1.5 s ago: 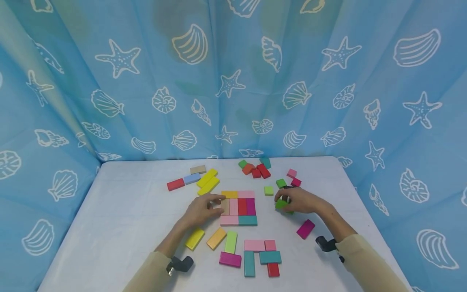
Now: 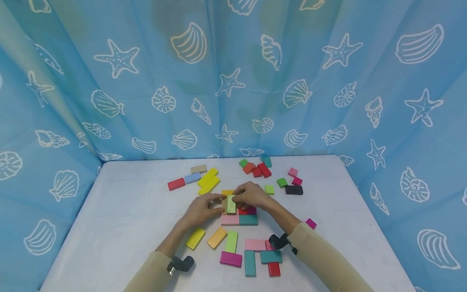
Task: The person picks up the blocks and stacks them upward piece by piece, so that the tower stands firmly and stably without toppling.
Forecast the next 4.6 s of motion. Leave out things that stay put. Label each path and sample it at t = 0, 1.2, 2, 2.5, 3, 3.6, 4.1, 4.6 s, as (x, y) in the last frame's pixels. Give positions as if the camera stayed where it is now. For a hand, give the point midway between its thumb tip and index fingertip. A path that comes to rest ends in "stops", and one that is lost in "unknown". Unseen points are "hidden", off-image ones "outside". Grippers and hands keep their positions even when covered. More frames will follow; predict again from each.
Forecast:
lime green block: (231, 242) (231, 242) (231, 242) (231, 242) (231, 242) (232, 245) (235, 235) (244, 215)
right hand: (236, 196) (235, 196) (236, 199) (238, 233) (236, 237) (238, 240) (242, 229) (246, 206)

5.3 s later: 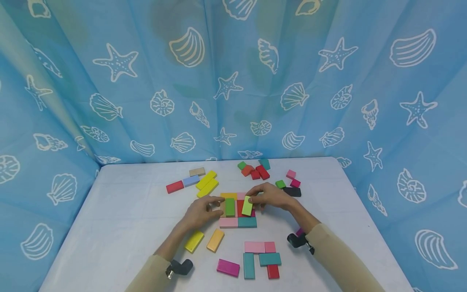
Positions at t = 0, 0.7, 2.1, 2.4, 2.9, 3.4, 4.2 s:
left hand: (228, 204) (228, 204) (228, 203) (228, 203) (228, 203) (226, 201) (207, 193)
right hand: (250, 197) (248, 198) (250, 195) (254, 198) (256, 205) stops

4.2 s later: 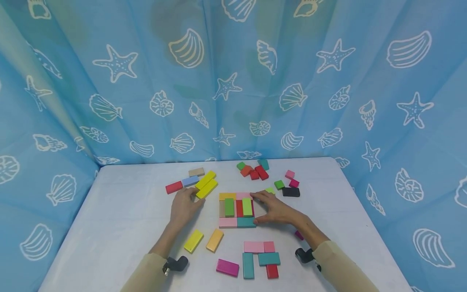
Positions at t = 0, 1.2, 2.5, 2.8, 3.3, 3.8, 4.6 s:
long yellow block: (207, 189) (237, 201) stops
left hand: (206, 193) (232, 199) (234, 200) (234, 203) (235, 203) (234, 201) (224, 186)

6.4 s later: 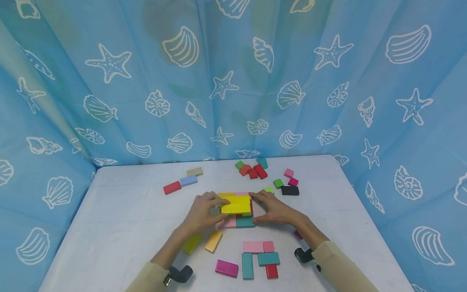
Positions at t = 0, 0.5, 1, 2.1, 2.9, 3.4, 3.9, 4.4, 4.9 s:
left hand: (232, 207) (235, 210) (235, 209) (237, 203) (242, 203) (237, 197) (206, 185) (179, 183) (183, 190)

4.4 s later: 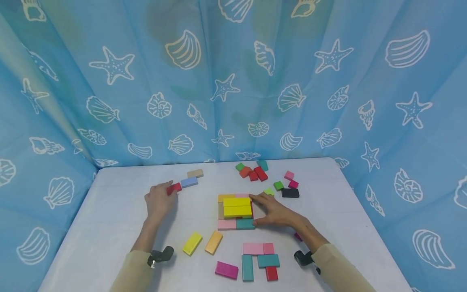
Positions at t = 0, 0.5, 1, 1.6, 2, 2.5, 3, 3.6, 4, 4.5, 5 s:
red block: (174, 189) (177, 193) (186, 197) (222, 202) (230, 204) stops
left hand: (180, 184) (183, 191) (193, 196) (228, 193) (235, 193) (236, 195) (238, 195) (229, 190) (217, 208) (220, 236) (218, 236)

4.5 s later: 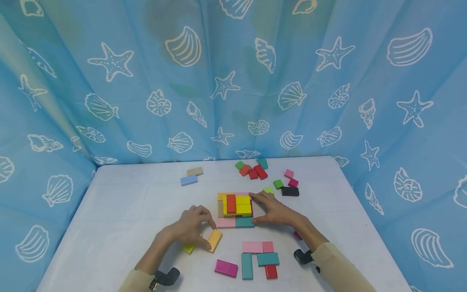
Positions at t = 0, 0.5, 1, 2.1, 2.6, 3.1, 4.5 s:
light orange block: (214, 241) (212, 242) (222, 227) (245, 200) stops
left hand: (219, 234) (217, 235) (228, 220) (250, 191) (250, 199) stops

